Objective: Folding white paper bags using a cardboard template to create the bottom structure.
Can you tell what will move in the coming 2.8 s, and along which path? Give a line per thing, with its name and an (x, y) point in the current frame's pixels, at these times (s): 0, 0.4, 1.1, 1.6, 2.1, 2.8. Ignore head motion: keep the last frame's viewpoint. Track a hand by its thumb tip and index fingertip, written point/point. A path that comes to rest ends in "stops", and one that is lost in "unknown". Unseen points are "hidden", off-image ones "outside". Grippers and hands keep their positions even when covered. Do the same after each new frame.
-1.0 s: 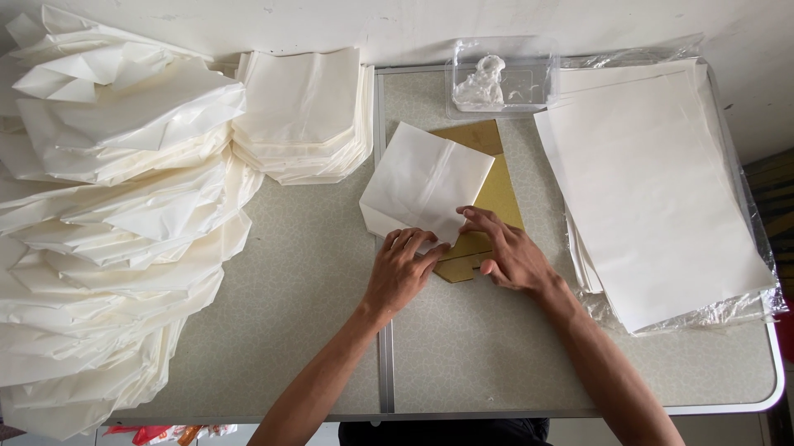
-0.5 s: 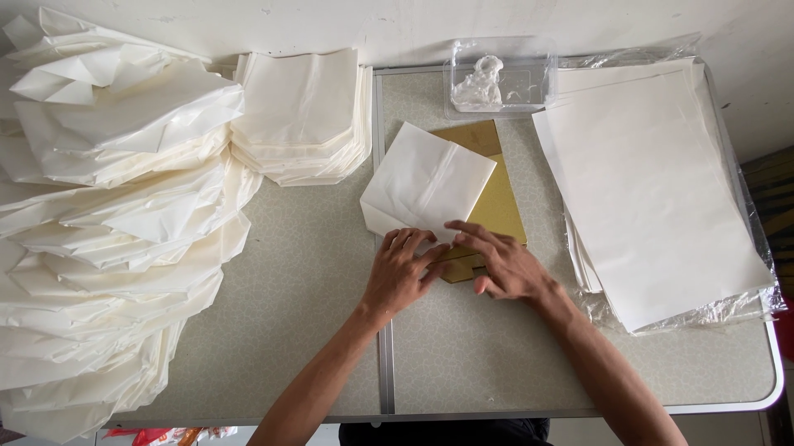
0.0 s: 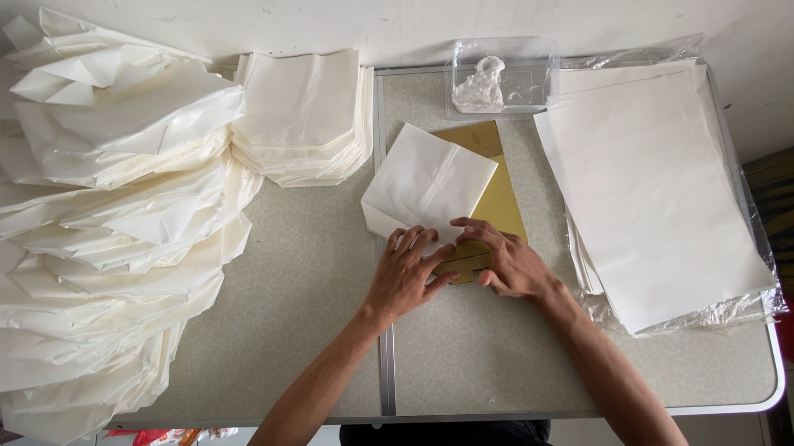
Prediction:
right hand: (482, 283)/(462, 230) (480, 285)/(461, 231) (487, 273)/(470, 218) (495, 265)/(477, 208) (495, 259)/(482, 205) (482, 277)/(462, 230)

